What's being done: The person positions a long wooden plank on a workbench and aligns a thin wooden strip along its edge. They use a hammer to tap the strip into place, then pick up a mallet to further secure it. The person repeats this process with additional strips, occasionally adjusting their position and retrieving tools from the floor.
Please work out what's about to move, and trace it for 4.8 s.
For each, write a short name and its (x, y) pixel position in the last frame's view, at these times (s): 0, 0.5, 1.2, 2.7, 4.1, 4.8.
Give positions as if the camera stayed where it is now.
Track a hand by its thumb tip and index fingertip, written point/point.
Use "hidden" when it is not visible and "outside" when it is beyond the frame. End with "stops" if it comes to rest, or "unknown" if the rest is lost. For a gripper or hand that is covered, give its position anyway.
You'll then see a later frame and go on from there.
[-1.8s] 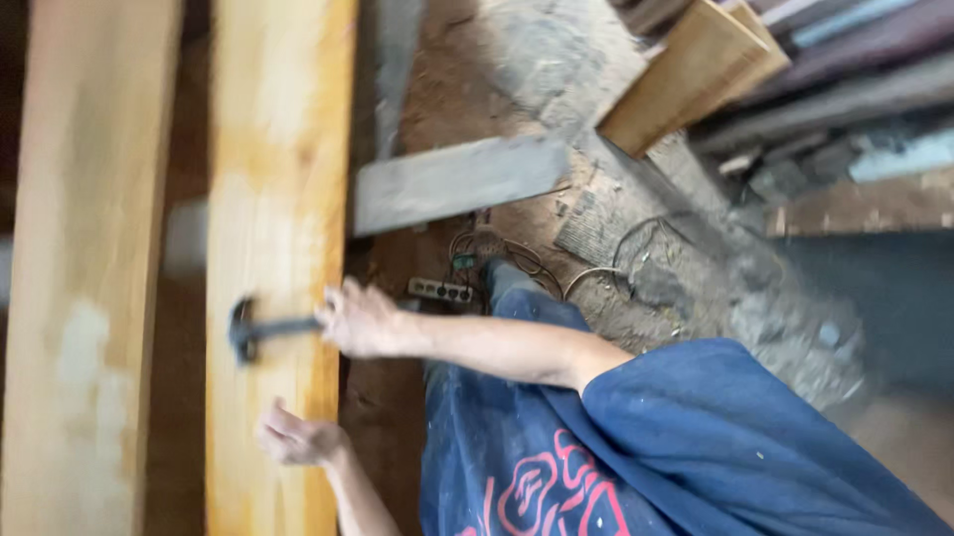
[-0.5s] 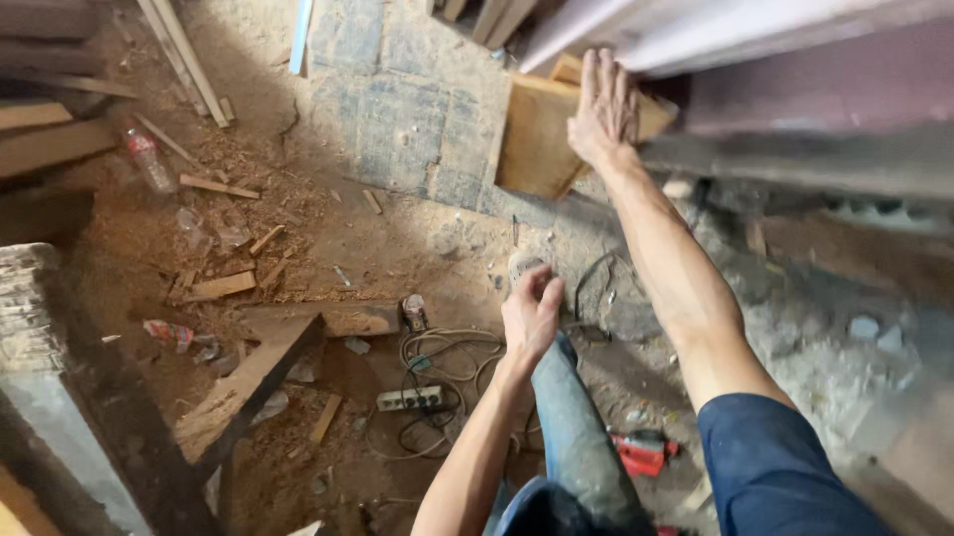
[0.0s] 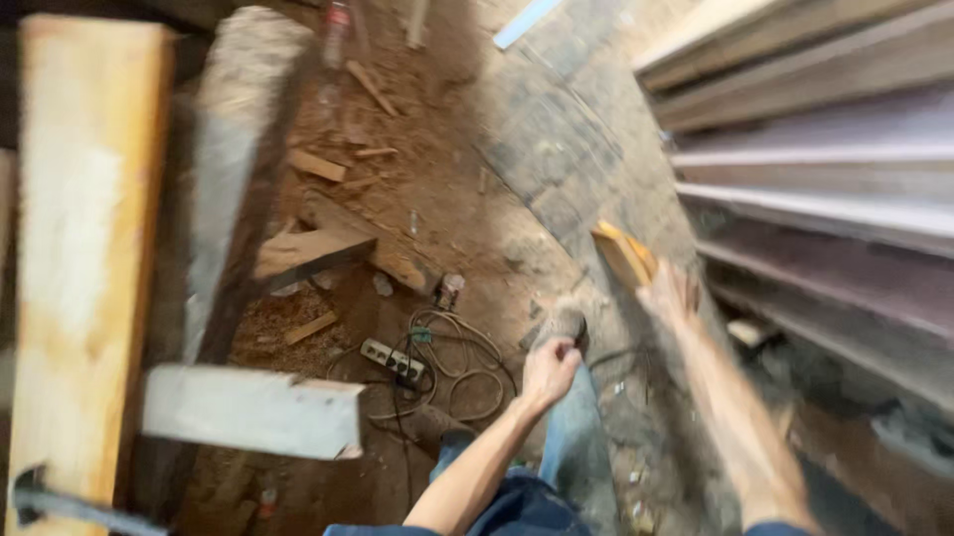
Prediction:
claw hammer with dark handle: (72, 509) (72, 509) (72, 509) (72, 509) outside outside
short wooden board with white edge: (626, 261) (627, 375) (140, 350) outside outside outside
short wooden board with white edge: (703, 391) outside (179, 441) (123, 351) stops
left hand: (576, 356)/(569, 346) (500, 457)/(550, 436) (198, 525)/(203, 506) outside outside outside
right hand: (647, 289)/(661, 270) outside (235, 424)/(261, 395) outside outside outside

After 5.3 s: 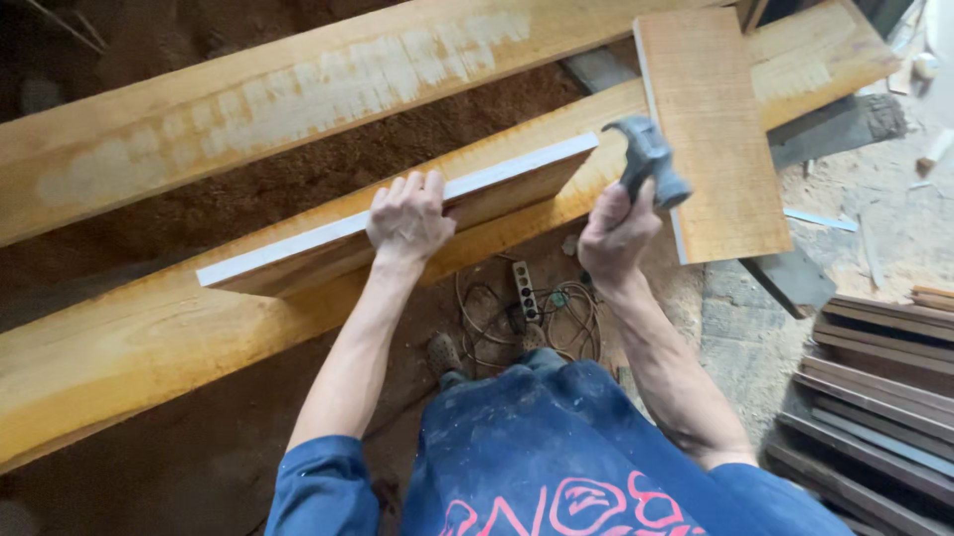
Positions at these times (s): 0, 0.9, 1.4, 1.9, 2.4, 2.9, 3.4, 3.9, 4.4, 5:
claw hammer with dark handle: (632, 186) (507, 194) (437, 227) (430, 238) (366, 253) (333, 253) (255, 308) (346, 279) (471, 248) (505, 210)
short wooden board with white edge: (405, 226) (408, 224) (403, 218) (408, 227) (404, 222) (352, 221) (350, 231) (372, 227) (394, 216) (402, 214)
left hand: (452, 202)/(432, 191) (371, 220)/(369, 220) (378, 226)/(371, 217) (337, 232)/(339, 227) (277, 260)/(250, 259) (279, 271)/(256, 265) (279, 273)/(251, 262) (272, 266)/(269, 256) (296, 254)/(290, 237) (381, 232)/(368, 215)
right hand: (604, 181)/(612, 153) (495, 208)/(497, 224) (424, 225)/(444, 234) (418, 235)/(430, 245) (369, 252)/(386, 254) (303, 281)/(321, 288) (251, 309)/(274, 311) (336, 279)/(357, 290) (436, 268)/(441, 273) (490, 218)/(505, 214)

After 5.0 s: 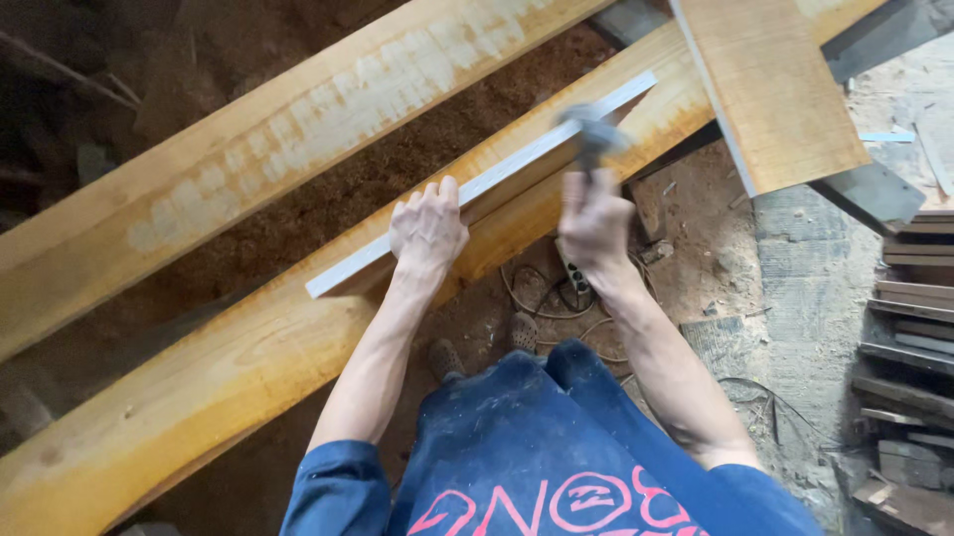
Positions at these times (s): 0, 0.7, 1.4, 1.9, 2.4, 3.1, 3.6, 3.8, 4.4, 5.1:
claw hammer with dark handle: (587, 167) (629, 157) (651, 179) (664, 193) stops
short wooden board with white edge: (484, 191) (499, 201) (555, 204) (457, 190) (465, 256) stops
wooden marking gauge: hidden hidden hidden hidden (463, 490) (463, 490) (463, 490) (463, 494) (532, 521) (539, 408)
left hand: (457, 216)/(444, 201) (482, 217)/(460, 202) (488, 249)/(507, 218) (405, 217)/(397, 178) (485, 352)/(491, 346) (481, 499)/(487, 489) (487, 502)/(491, 497) (477, 471)/(479, 465) (538, 502)/(527, 493) (469, 333)/(455, 312)
right hand: (578, 176)/(586, 172) (625, 162)/(621, 161) unknown

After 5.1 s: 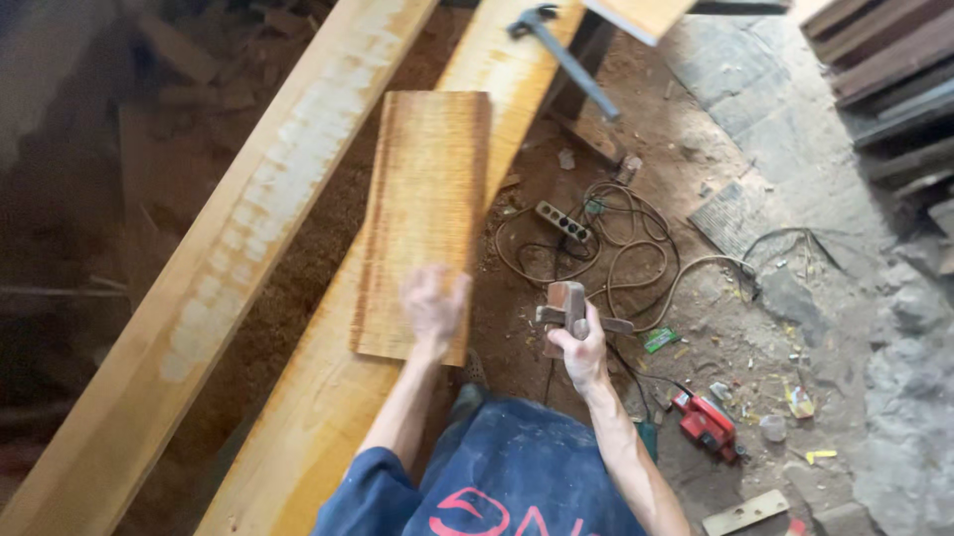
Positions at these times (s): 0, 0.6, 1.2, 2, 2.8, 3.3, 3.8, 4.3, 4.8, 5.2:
short wooden board with white edge: (423, 223) (393, 202) (363, 282) (317, 343) (360, 309) (334, 325) (333, 320) (340, 318) (371, 326) (365, 355)
wooden marking gauge: (572, 313) (486, 265) (490, 148) (344, 255) (347, 246) (305, 290) (181, 410) (235, 365) (320, 238) (387, 302)
left hand: (470, 280)/(447, 269) (378, 244)/(344, 259) (282, 325)/(285, 334) (267, 338)/(231, 420) (293, 328)/(263, 395) (281, 394)/(258, 390) (314, 282)/(276, 367) (316, 287)/(278, 369) (394, 353)/(371, 386) (401, 385)/(383, 394)
right hand: (552, 328)/(568, 287) (467, 285)/(482, 243) (488, 193)/(482, 122) (365, 274)/(328, 267) (367, 261)/(329, 259) (322, 299)/(294, 291) (203, 420)/(181, 405) (251, 374)/(220, 366) (350, 255)/(304, 248) (407, 298)/(367, 306)

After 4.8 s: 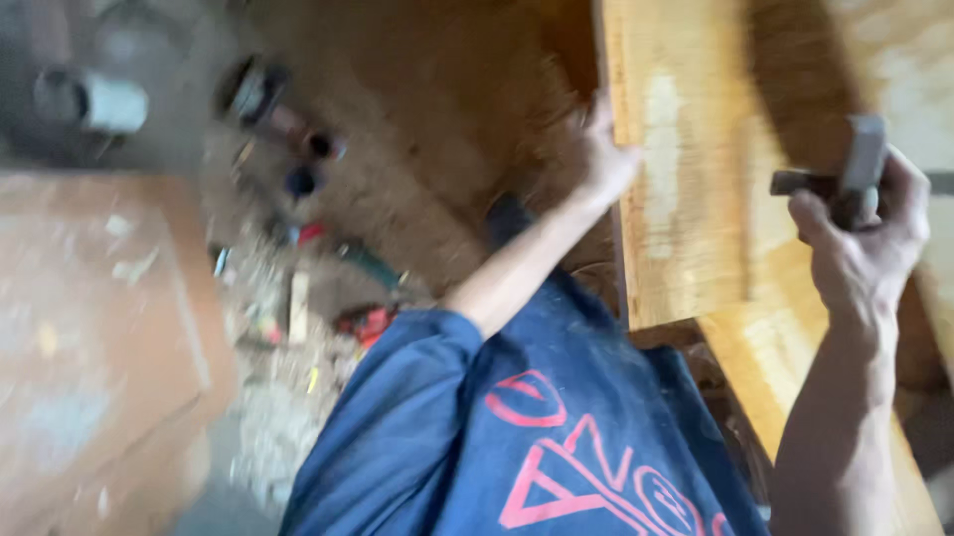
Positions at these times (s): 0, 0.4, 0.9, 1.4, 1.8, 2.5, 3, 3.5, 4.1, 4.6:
claw hammer with dark handle: (803, 498) (803, 498) (803, 498) (803, 498) (803, 498) (746, 464) (760, 527) outside (807, 488) (783, 450)
short wooden board with white edge: (678, 141) (647, 115) stops
wooden marking gauge: (856, 179) (692, 180) (727, 150) (687, 188) (713, 210) stops
left hand: (635, 153)/(618, 102) (596, 137)/(601, 112) (733, 146)/(737, 141) (696, 173)/(705, 162) (740, 396)/(746, 390) (858, 451)/(866, 441) (822, 389)/(854, 387) (818, 414)/(845, 403) (802, 356)/(814, 353) (796, 372)/(832, 353)
right hand: (801, 198)/(864, 153) (679, 202)/(708, 157) (708, 215)/(769, 211) (752, 512)/outside outside (683, 482)/(686, 484) (755, 510)/(743, 506) outside (829, 501)/(827, 497) (807, 459)/(800, 465)

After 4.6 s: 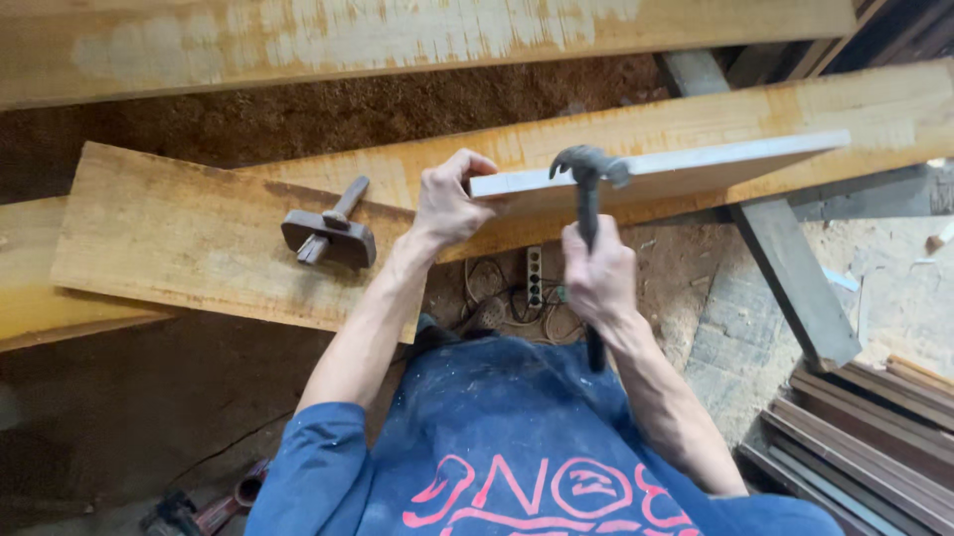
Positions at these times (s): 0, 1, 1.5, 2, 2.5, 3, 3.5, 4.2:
claw hammer with dark handle: (589, 223) (578, 220) (703, 200) (719, 226) (685, 210) (711, 201) (832, 212) (751, 209)
short wooden board with white edge: (656, 179) (657, 178) (654, 178) (652, 176) (637, 172) (621, 182) stops
left hand: (507, 197)/(493, 164) (506, 201)/(487, 146) (505, 208)/(497, 177) (554, 194)/(551, 176) (544, 190)/(549, 173) (611, 185)/(610, 167) (606, 174)/(610, 170) (619, 189)/(618, 170)
right hand: (576, 226)/(586, 230) (571, 232)/(577, 239) (690, 230)/(676, 227) (703, 217)/(698, 225) (699, 210)/(698, 217) (748, 202)/(742, 210) (823, 199)/(797, 211) (794, 210)/(781, 221)

